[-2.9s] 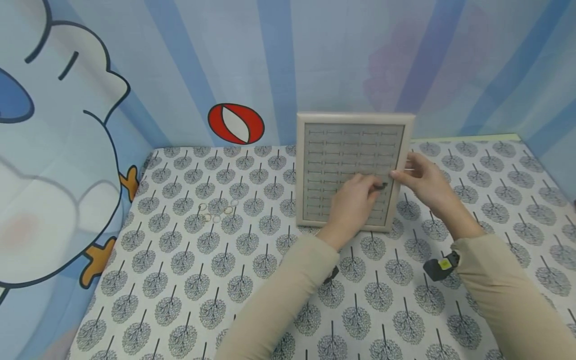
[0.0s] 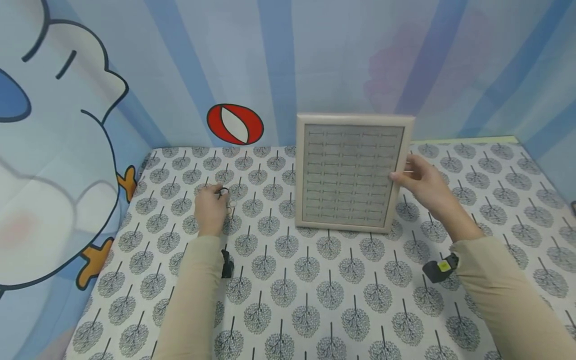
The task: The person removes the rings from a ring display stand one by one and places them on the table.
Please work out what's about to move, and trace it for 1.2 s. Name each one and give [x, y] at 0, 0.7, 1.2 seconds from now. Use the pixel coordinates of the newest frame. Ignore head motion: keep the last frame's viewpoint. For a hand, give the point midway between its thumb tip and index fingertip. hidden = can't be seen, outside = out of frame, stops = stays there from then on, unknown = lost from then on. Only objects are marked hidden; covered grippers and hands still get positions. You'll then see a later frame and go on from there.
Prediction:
left hand: [229, 188] [226, 192] [219, 180]

